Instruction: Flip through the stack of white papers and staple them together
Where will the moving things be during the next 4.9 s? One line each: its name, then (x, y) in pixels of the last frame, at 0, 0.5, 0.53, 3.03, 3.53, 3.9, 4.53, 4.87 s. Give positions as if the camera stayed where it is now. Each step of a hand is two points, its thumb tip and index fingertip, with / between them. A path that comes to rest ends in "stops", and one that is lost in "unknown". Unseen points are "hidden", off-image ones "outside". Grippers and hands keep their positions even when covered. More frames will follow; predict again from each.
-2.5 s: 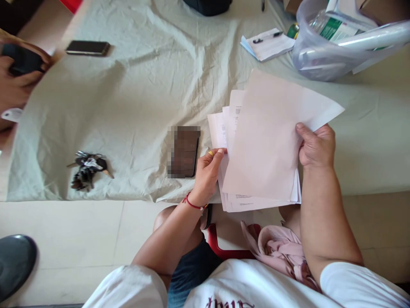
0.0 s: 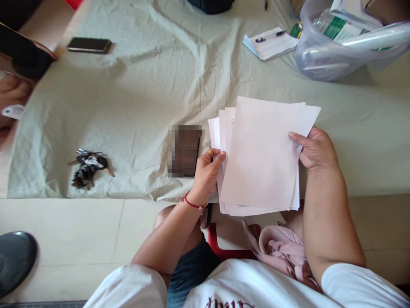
stack of white papers: (261, 157) (262, 155) (262, 154) (271, 165) (270, 164) (269, 163) (261, 159) (260, 161)

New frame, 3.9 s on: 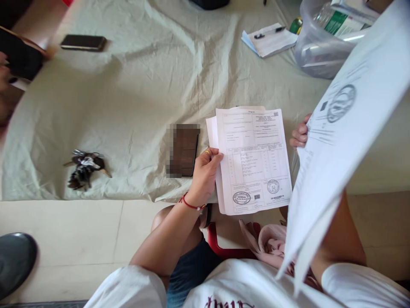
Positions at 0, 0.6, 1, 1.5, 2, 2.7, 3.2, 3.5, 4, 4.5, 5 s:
stack of white papers: (268, 163) (260, 158) (259, 160) (258, 162) (260, 159) (261, 154) (268, 163) stops

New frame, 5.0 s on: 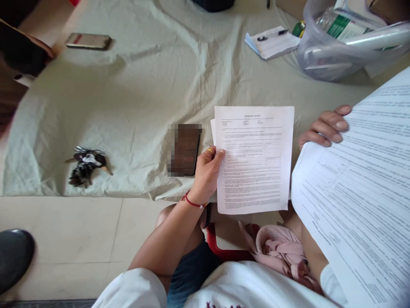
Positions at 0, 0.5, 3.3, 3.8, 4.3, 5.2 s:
stack of white papers: (269, 163) (264, 160) (256, 163) (253, 162) (260, 155) (259, 159)
left hand: (229, 147)/(225, 153) (235, 144)/(231, 149) (219, 147)/(215, 149) (215, 147)/(210, 149) (214, 148)/(210, 150) (223, 147)/(221, 150)
right hand: (342, 115)/(351, 114) (330, 119)/(337, 115) unknown

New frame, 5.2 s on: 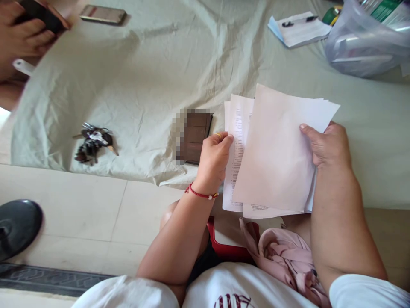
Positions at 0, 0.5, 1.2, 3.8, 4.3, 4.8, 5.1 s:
stack of white papers: (274, 154) (275, 149) (283, 143) (282, 160) (283, 163) (286, 152) (282, 145)
left hand: (237, 136)/(235, 140) (238, 137)/(235, 137) (237, 147)/(232, 131) (240, 143)/(234, 142) (236, 146)/(230, 136) (237, 147)/(239, 142) (240, 141)/(241, 141)
right hand: (298, 128)/(302, 119) (300, 129)/(306, 116) (314, 128)/(324, 115) unknown

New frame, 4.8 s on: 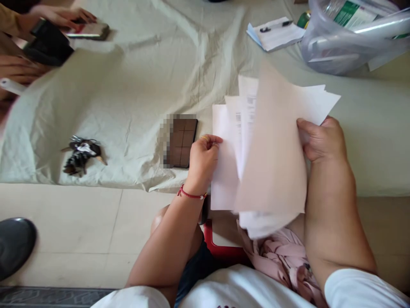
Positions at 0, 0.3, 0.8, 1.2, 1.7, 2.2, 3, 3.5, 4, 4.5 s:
stack of white papers: (268, 150) (263, 144) (263, 141) (262, 139) (259, 144) (259, 146) (265, 143) (264, 143) (261, 143) (260, 146)
left hand: (220, 148)/(222, 143) (223, 143)/(224, 143) (223, 144)/(220, 137) (225, 138)/(222, 140) (220, 139)/(216, 141) (220, 138)/(214, 140) (221, 147)/(224, 141) (223, 141)/(223, 138) (226, 137)/(220, 140) (224, 137)/(218, 140)
right hand: (292, 120)/(298, 111) (294, 124)/(299, 112) (292, 123)/(298, 111) (287, 120)/(296, 111) (283, 124)/(289, 117) (287, 127)/(289, 118) (297, 123)/(302, 110) (292, 122)/(297, 110) (289, 123)/(293, 111) (291, 127)/(292, 114)

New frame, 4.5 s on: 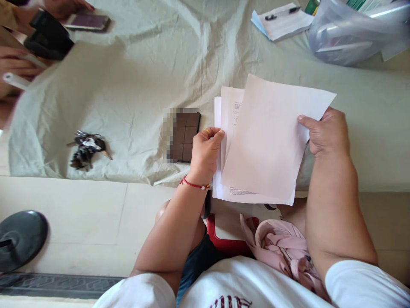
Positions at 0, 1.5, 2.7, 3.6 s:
stack of white papers: (264, 140) (263, 148) (267, 151) (266, 139)
left hand: (228, 131)/(221, 134) (220, 136)/(214, 133) (225, 144)/(230, 138) (227, 133)/(223, 137)
right hand: (296, 120)/(298, 108) (361, 99)/(357, 84) (311, 110)/(314, 98) (295, 115)/(303, 106)

